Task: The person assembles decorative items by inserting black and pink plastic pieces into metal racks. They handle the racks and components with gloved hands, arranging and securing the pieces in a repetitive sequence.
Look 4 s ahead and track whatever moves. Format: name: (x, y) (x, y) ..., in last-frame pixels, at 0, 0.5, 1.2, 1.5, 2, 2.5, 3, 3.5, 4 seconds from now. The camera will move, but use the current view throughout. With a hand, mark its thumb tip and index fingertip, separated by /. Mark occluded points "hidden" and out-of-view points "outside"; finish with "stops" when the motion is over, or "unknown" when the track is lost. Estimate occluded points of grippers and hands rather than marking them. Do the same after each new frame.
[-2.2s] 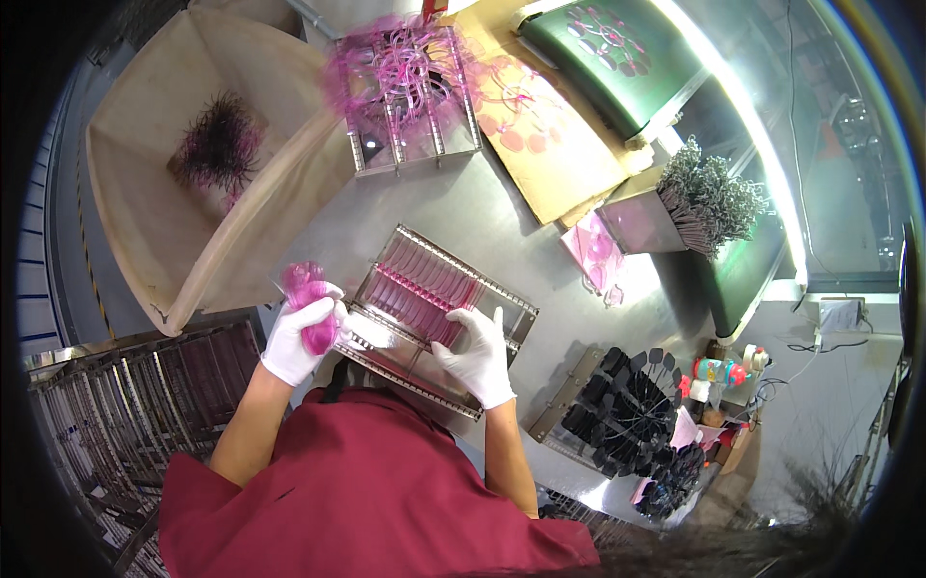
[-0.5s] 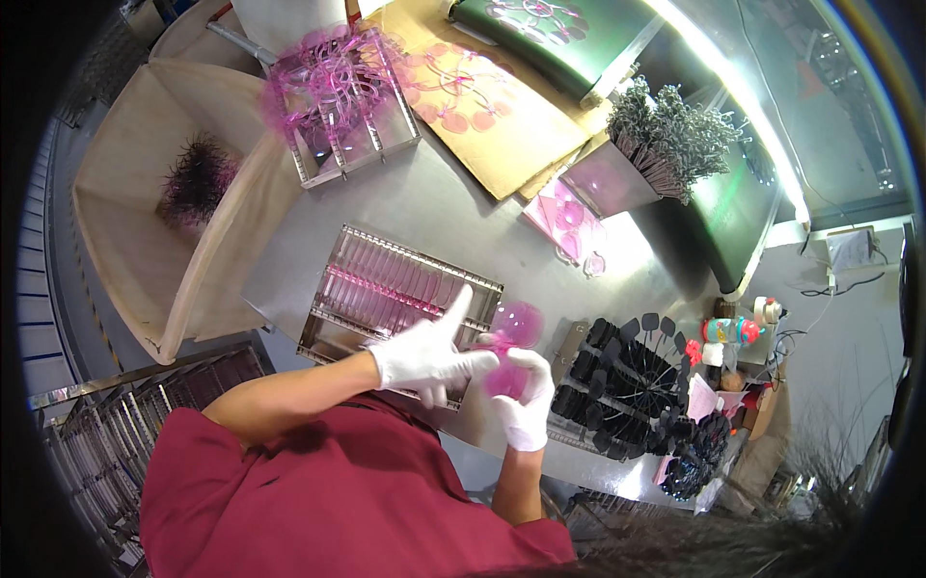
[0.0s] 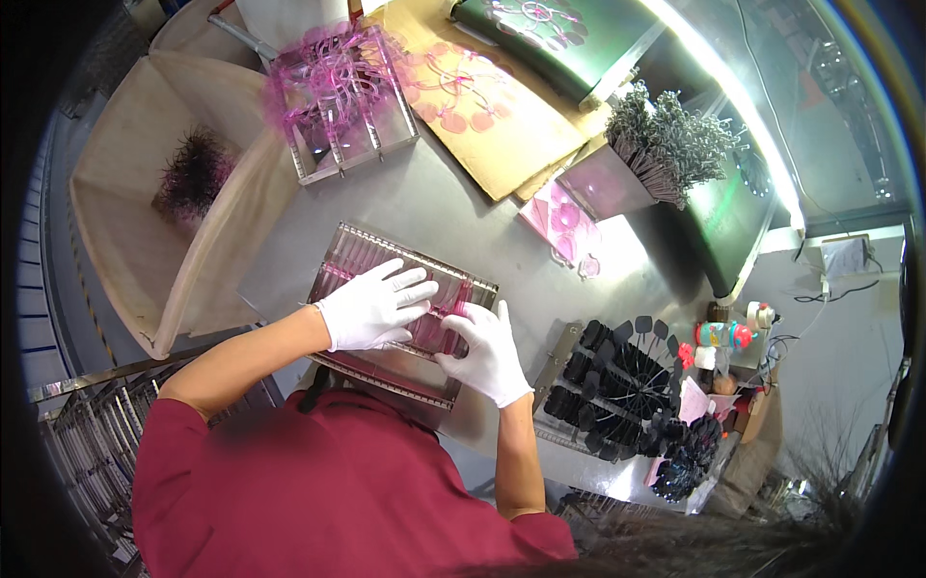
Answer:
metal rack with pink lenses: (399, 312) (399, 312) (399, 312) (399, 312) (399, 312) (399, 312) (399, 312) (399, 312) (419, 323)
left hand: (405, 338)/(426, 308) (413, 343)/(439, 307) (452, 358)/(493, 334) (455, 362)/(492, 331) (382, 332)/(411, 297) (421, 290)/(450, 250) (644, 154)/(636, 142) (665, 141)/(661, 140) (669, 128)/(679, 118)
right hand: (444, 354)/(448, 322) (448, 361)/(455, 329) (488, 358)/(505, 322) (519, 343)/(513, 341) (509, 336)/(510, 339) (450, 311)/(458, 326) (451, 311)/(464, 319) (441, 392)/(450, 390) (420, 381)/(436, 381)

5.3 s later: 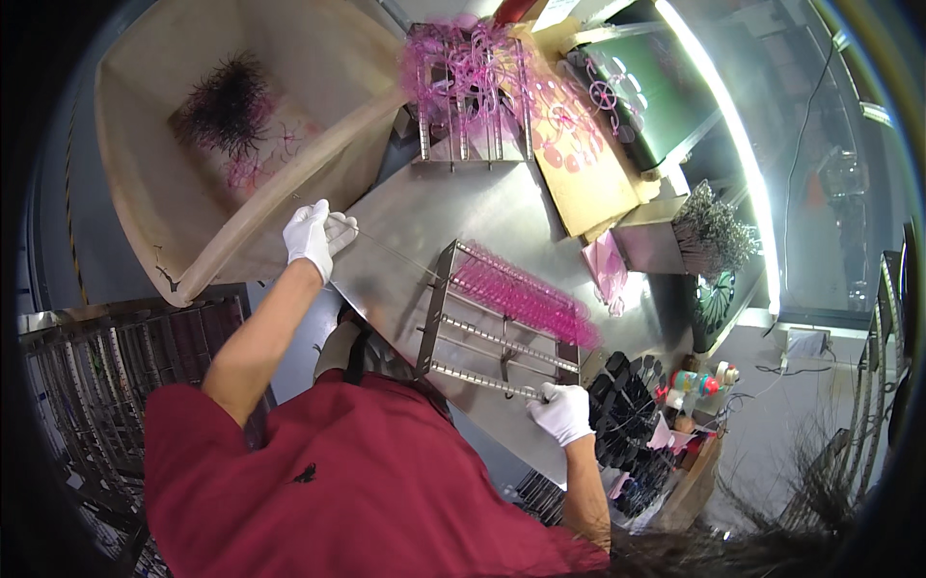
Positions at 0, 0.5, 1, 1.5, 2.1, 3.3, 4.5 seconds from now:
metal rack with pink lenses: (505, 321) (523, 320) (510, 320) (463, 290) (455, 300) (463, 305) (485, 323)
thin metal wire pin: (379, 243) (410, 239) (429, 263) (452, 269) hidden hidden hidden
bunch of pink lens wheels: (563, 121) (563, 121) (563, 121) (563, 121) (558, 116) (601, 108) (405, 312)
left hand: (326, 202)/(325, 208) (378, 201)/(381, 204) (418, 248)/(416, 256) (398, 230)/(396, 228) (411, 281)/(401, 266) (405, 280)/(399, 260) (425, 326)/(381, 225)
right hand: (530, 399)/(546, 404) (542, 394)/(566, 400) (518, 392)/(543, 398) (541, 323)/(550, 318) (576, 159)/(579, 170) (599, 134)/(611, 138) (517, 452)/(498, 408)

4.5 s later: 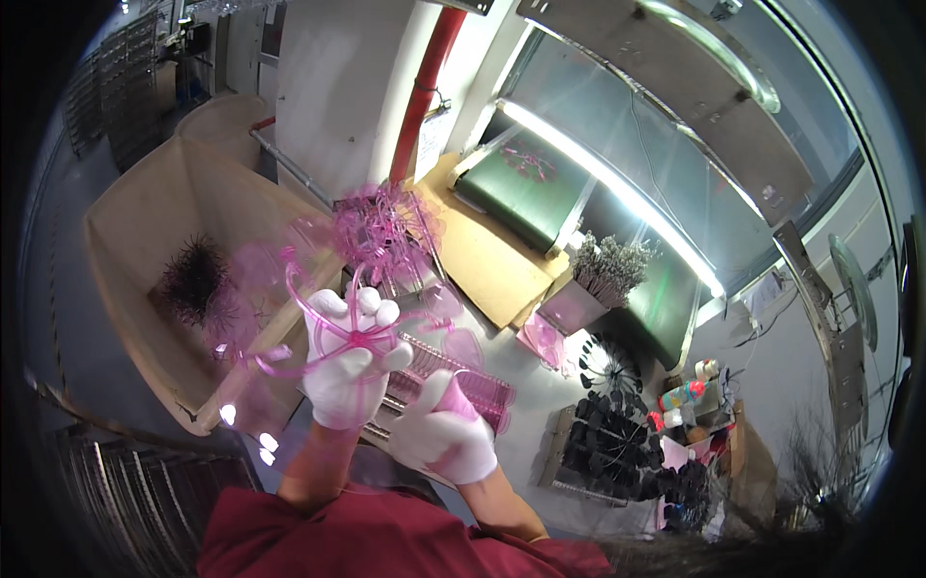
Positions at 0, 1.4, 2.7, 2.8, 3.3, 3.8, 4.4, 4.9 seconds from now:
bunch of pink lens wheels: (354, 338) (402, 487) (353, 398) (419, 462) hidden hidden hidden hidden
stack of pink lenses: (457, 405) (554, 492) (475, 452) (470, 464) (437, 470) (453, 448) (440, 451) (308, 432)
left hand: (371, 358)/(338, 309) (384, 499)/(391, 487) (407, 382)/(382, 400) (466, 464)/(426, 520) (453, 472)/(425, 375) (471, 473)/(471, 448) (440, 484)/(462, 449) (319, 430)/(330, 415)
right hand: (454, 429)/(430, 403) (539, 499)/(532, 482) (495, 447)/(457, 433) (504, 450)/(447, 444) (439, 483)/(435, 447) (474, 470)/(480, 424) (418, 496)/(421, 462) (365, 448)/(368, 420)

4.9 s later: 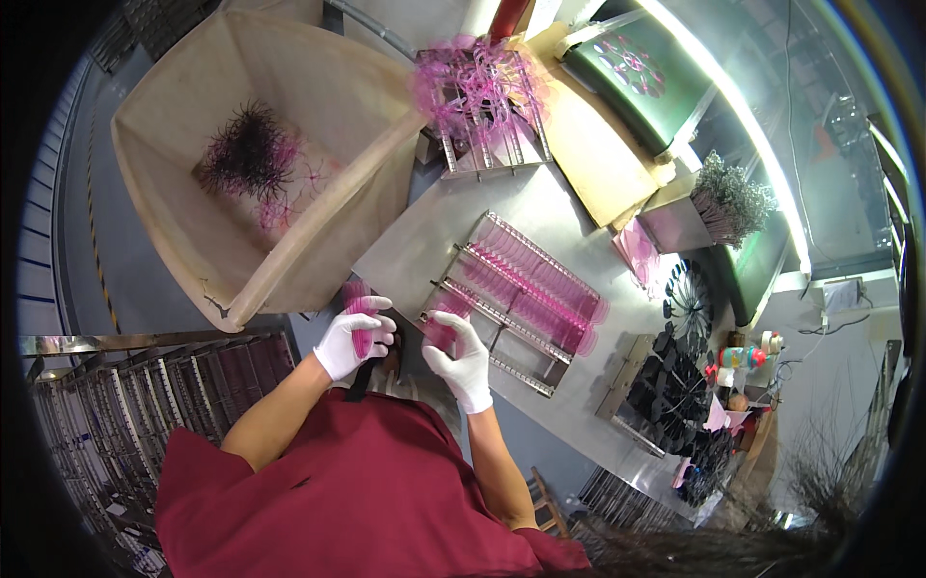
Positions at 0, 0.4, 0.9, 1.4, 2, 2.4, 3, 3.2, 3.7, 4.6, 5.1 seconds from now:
stack of pink lenses: (360, 321) (394, 326) (391, 322) (501, 368) (467, 347) (463, 340) (449, 320) stops
bunch of black lens wheels: (674, 390) (674, 390) (674, 390) (674, 390) (674, 390) (674, 390) (674, 390) (674, 390) (670, 385) (692, 321) (678, 426)
left hand: (373, 323)/(389, 303) (404, 322)/(419, 312) (405, 317)/(412, 305) (491, 413)/(486, 299) (418, 363)/(453, 325) (425, 361)/(461, 310) (453, 386)/(496, 361) (470, 398)/(517, 378) (575, 398)/(598, 373) (637, 447)/(640, 436) (677, 451)/(692, 389)
right hand: (426, 348)/(435, 316) (415, 342)/(427, 314) (448, 373)/(464, 328) (446, 423)/(474, 381) (449, 365)/(461, 340) (452, 369)/(468, 343) (502, 390)/(514, 361) (512, 377)/(516, 358) (678, 414)/(677, 418) (703, 351)/(709, 339) (659, 469)/(685, 432)

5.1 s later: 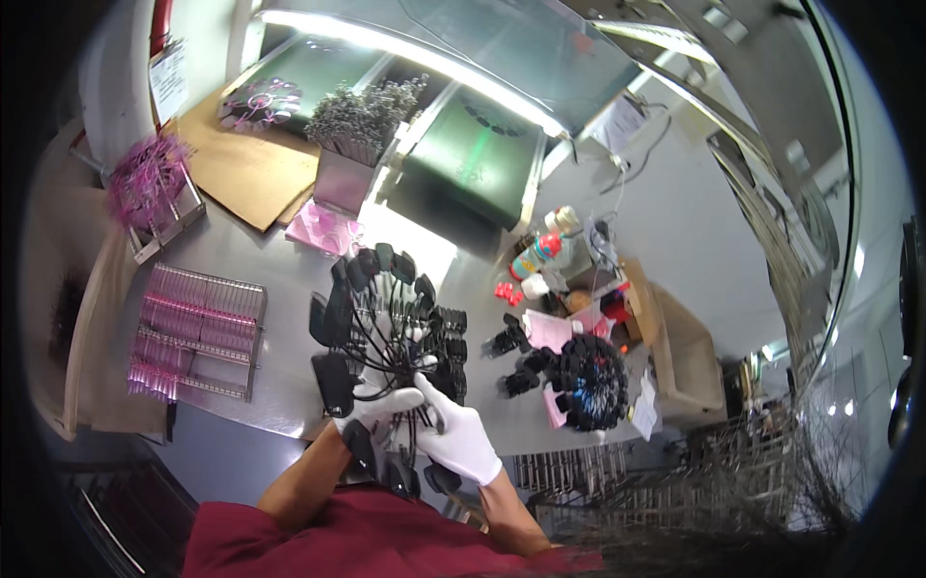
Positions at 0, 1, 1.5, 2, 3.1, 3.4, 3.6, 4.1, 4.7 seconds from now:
bunch of black lens wheels: (401, 367) (504, 410) (460, 427) (460, 435) (481, 431) (474, 438) (469, 439) (466, 428) (469, 425)
left hand: (417, 396)/(385, 317) (469, 468)/(468, 450) (439, 471)/(445, 440) (433, 482)/(450, 448) (455, 480)/(461, 451) (449, 483)/(453, 453) (448, 485)/(450, 455) (443, 477)/(445, 447) (447, 476)/(451, 441)
right hand: (419, 429)/(419, 369) (526, 386)/(513, 363) (521, 362)/(512, 337) (501, 345)/(496, 335) (500, 334)/(508, 324) (499, 321)/(486, 291) (494, 310)/(481, 295) (506, 314)/(494, 298) (493, 319)/(484, 314)

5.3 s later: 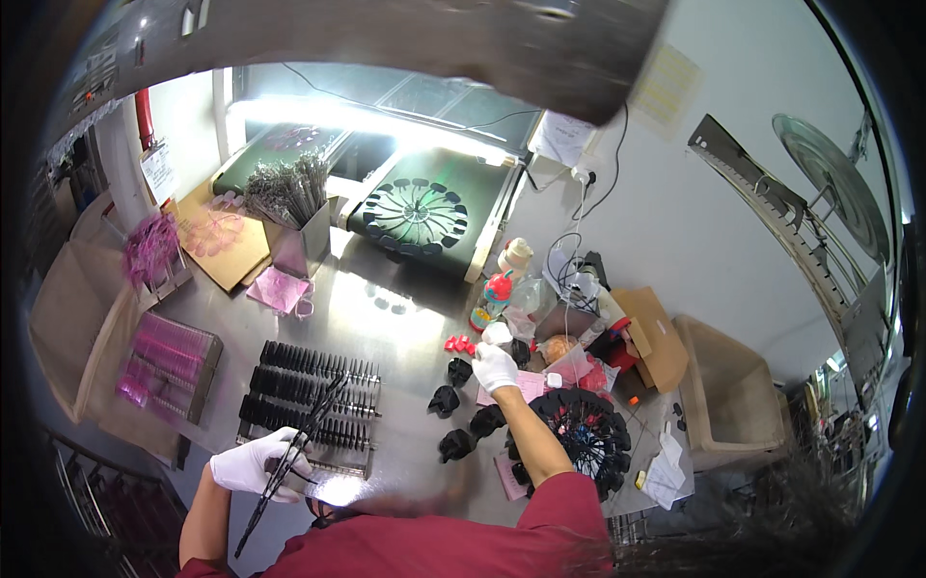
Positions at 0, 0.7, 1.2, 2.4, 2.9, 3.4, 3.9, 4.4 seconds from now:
bunch of black lens wheels: (289, 458) (242, 466) (195, 490) (171, 388) (183, 426) (152, 409) (214, 440) (194, 439)
handful of black lenses: hidden hidden hidden (251, 510) (225, 512) (226, 509) (234, 512) (241, 514)
left hand: (297, 506)/(309, 477) (273, 504)/(285, 487) (201, 527)/(212, 502) (174, 422)/(174, 389) (185, 442)/(191, 431) (168, 420)/(157, 395) (220, 463)/(216, 457) (198, 454)/(188, 428)
right hand: (475, 358)/(477, 356) (318, 404)/(294, 346) (234, 459)/(216, 427) (232, 510)/(240, 503) (226, 514)/(225, 499) (210, 503)/(211, 496) (231, 482)/(228, 480) (241, 508)/(233, 488)

